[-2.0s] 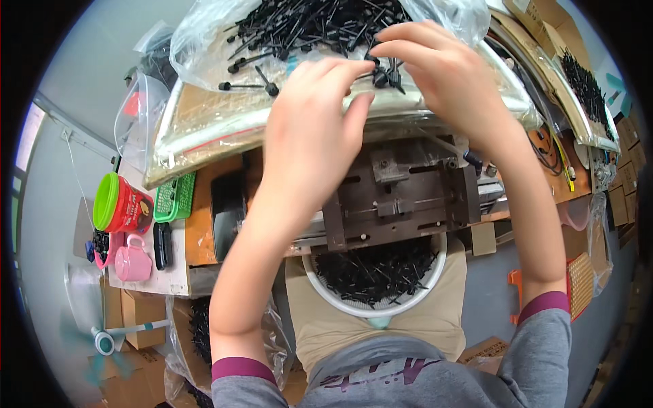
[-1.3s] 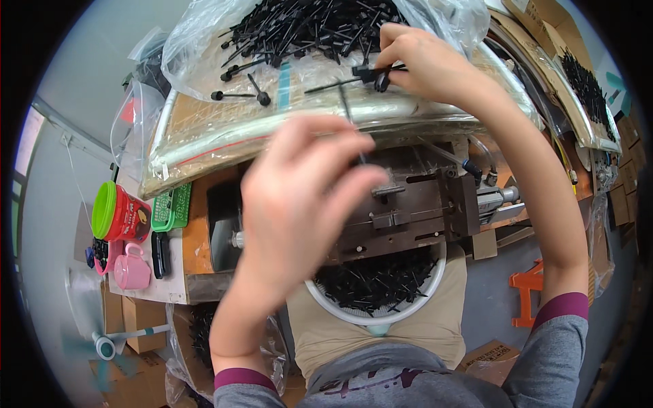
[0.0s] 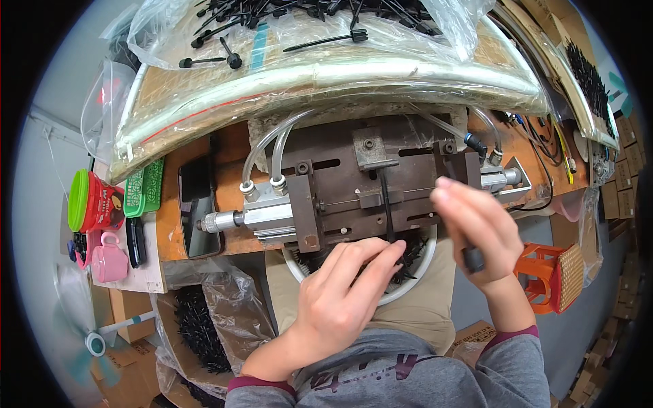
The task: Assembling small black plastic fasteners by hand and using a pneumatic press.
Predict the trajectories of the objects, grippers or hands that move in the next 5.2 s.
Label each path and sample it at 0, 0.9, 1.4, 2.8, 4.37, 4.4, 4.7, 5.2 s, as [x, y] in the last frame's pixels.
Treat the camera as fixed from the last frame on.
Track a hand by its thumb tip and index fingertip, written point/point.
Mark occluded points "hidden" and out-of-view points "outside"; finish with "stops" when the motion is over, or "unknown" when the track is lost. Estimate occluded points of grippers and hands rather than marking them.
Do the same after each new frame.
small bunch of black fasteners: [470, 253] [436, 257] [442, 238] hidden hidden hidden hidden hidden
black plastic fastener: hidden [418, 219] [381, 188] hidden hidden hidden hidden hidden
black plastic fastener: hidden hidden hidden hidden [429, 61] [434, 66] [384, 199] hidden
black plastic fastener: hidden hidden hidden hidden hidden hidden [359, 26] [357, 148]
left hand: [387, 272]/[395, 245] [404, 285]/[411, 254] [385, 256]/[386, 233] [374, 261]/[380, 235] [397, 57]/[383, 42] [394, 56]/[380, 44] [377, 33]/[373, 16] [366, 231]/[384, 186]
right hand: [441, 219]/[439, 192] [429, 234]/[434, 207] [428, 256]/[445, 227] [393, 81]/[398, 66] [451, 97]/[442, 74] [454, 111]/[448, 84] [399, 260]/[404, 250] [394, 246]/[403, 245]

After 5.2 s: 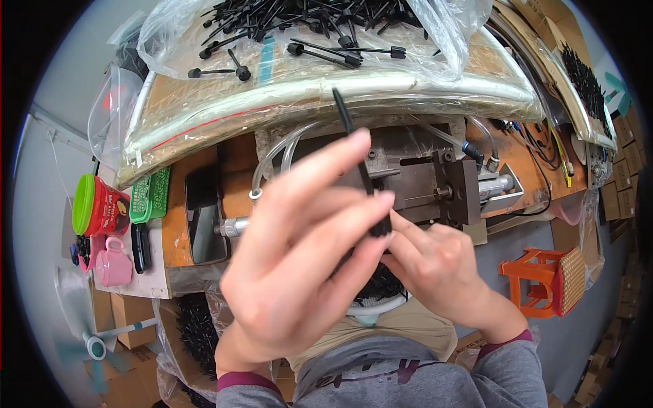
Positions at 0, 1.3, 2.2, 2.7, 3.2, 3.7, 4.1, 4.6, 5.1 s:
black plastic fastener: [371, 51] [380, 199] hidden hidden hidden hidden hidden hidden hidden
black plastic fastener: hidden [350, 39] [380, 203] hidden hidden hidden hidden hidden hidden
black plastic fastener: hidden hidden [336, 49] [411, 190] [381, 196] hidden hidden hidden hidden
black plastic fastener: [317, 56] [317, 56] [317, 56] [317, 56] [323, 49] [364, 178] [378, 196] [380, 196] [375, 224]
small bunch of black fasteners: hidden hidden hidden hidden hidden hidden [367, 48] [457, 81] [472, 185]
left hand: [368, 235]/[383, 193] [349, 63]/[327, 50] [386, 263]/[387, 247] [387, 208]/[381, 182] [313, 55]/[313, 44] [384, 243]/[364, 205] [389, 260]/[388, 242] [394, 260]/[391, 232] [393, 278]/[385, 248]
right hand: [395, 251]/[402, 250] [401, 258]/[403, 254] [352, 61]/[342, 49] [425, 238]/[420, 219] [402, 261]/[394, 247] [358, 14]/[343, 4] [371, 44]/[356, 34] [467, 67]/[448, 71] [470, 179]/[454, 166]

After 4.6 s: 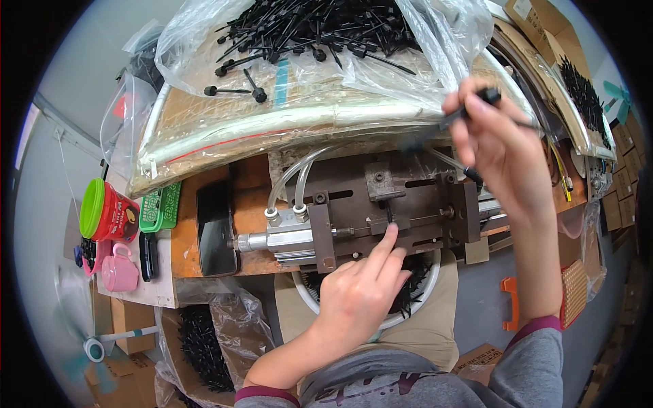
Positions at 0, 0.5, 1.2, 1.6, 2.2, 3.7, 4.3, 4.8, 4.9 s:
black plastic fastener: [390, 216] [385, 242] [395, 235] hidden hidden hidden hidden hidden hidden
small bunch of black fasteners: [464, 112] [475, 207] [431, 286] [491, 241] [439, 226] hidden hidden hidden hidden
black plastic fastener: hidden hidden [428, 251] [392, 224] [391, 228] hidden hidden hidden hidden
black plastic fastener: [382, 60] [382, 60] [382, 60] [382, 60] [382, 60] [401, 227] [381, 226] hidden hidden
black plastic fastener: [254, 87] [254, 87] [254, 87] [254, 87] [254, 87] [260, 87] [350, 191] [380, 222] [383, 218]
left hand: [401, 276]/[399, 250] [400, 293]/[394, 265] [421, 295]/[419, 270] [391, 284]/[397, 265] [415, 284]/[420, 266] [268, 88]/[254, 74] [357, 248]/[359, 218] [390, 283]/[391, 265] [392, 278]/[391, 262]
right hand: [474, 99]/[456, 103] [473, 201]/[460, 190] [430, 275]/[429, 249] [461, 254]/[448, 253] [422, 233]/[416, 230] [408, 278]/[410, 261] [396, 187]/[401, 167] [395, 46]/[362, 27] [388, 57]/[360, 36]

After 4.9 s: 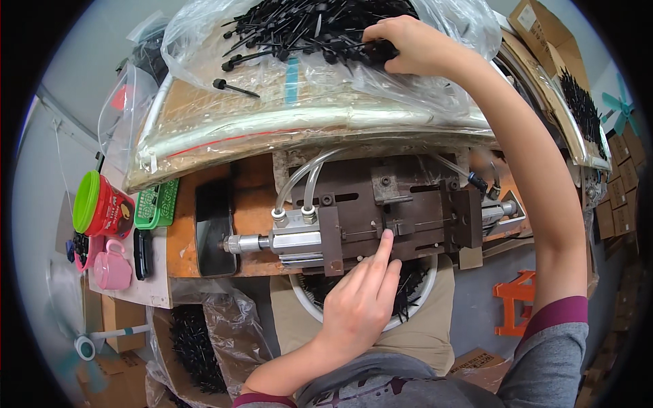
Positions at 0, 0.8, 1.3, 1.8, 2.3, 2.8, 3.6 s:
handful of black fasteners: [377, 51] [395, 77] stops
black plastic fastener: hidden hidden [419, 158] [393, 218] hidden hidden hidden
black plastic fastener: hidden hidden [366, 94] [365, 149] [391, 226] [396, 219] hidden
black plastic fastener: hidden hidden hidden hidden [417, 75] [429, 70] [396, 237]
left hand: [393, 282]/[393, 265] [416, 246]/[412, 217] [378, 100]/[359, 87] [366, 206]/[378, 171] [395, 287]/[398, 269] [401, 280]/[404, 260] [349, 263]/[337, 203]
right hand: [393, 61]/[367, 38] [437, 87]/[433, 79] [444, 208]/[436, 191] [409, 277]/[407, 267] [410, 90]/[410, 74] [421, 108]/[424, 80] [402, 289]/[407, 274]

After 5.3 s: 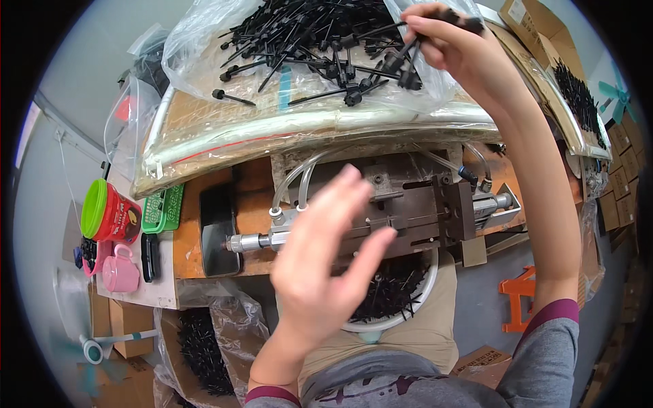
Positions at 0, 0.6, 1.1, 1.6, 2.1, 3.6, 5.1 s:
bunch of black fasteners: [423, 43] [454, 212] [455, 233] [466, 217] [468, 207] [428, 245] hidden
black plastic fastener: hidden hidden [429, 257] [385, 219] [388, 237] hidden hidden
left hand: [382, 233]/[362, 182] [390, 283]/[392, 266] [408, 296]/[416, 272] [390, 274]/[391, 257] [407, 299]/[411, 276] [399, 264]/[395, 241] [393, 272]/[392, 257]
right hand: [418, 24]/[407, 22] [448, 197]/[449, 193] [430, 238]/[433, 229] [454, 218]/[453, 206] [446, 213]/[438, 193] [422, 279]/[430, 260] [363, 60]/[352, 47]

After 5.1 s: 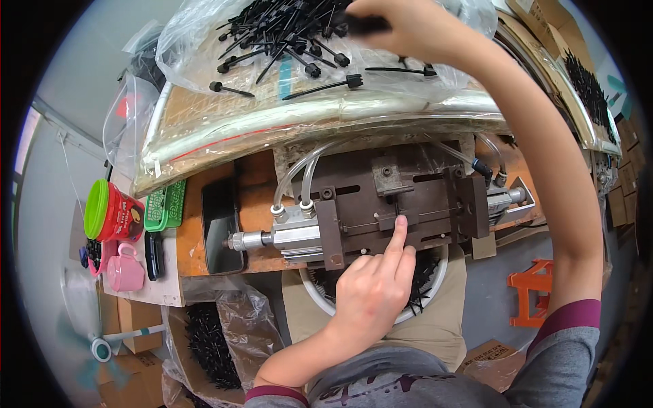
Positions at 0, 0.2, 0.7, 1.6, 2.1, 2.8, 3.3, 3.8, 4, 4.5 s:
bunch of black fasteners: [365, 24] outside [435, 6] [488, 216] [453, 269] [493, 248] [451, 277] [485, 263] [482, 272] [457, 264]
black plastic fastener: hidden hidden hidden hidden hidden hidden [407, 253] [398, 219] [397, 214] [401, 230]
left hand: [404, 269]/[403, 253] [411, 271]/[410, 247] [378, 156]/[348, 99] [399, 279]/[404, 257] [426, 287]/[423, 258] [407, 268]/[404, 253] [431, 286]/[434, 265] [400, 275]/[404, 259] [403, 270]/[404, 254] [443, 321]/[446, 286]
right hand: [372, 43]/[359, 30] [405, 8]/[404, 6] outside [468, 212]/[473, 195] [445, 274]/[449, 254] [466, 246]/[475, 235] [429, 273]/[432, 249] [471, 262]/[480, 254] [460, 271]/[473, 263] [436, 276]/[435, 250]

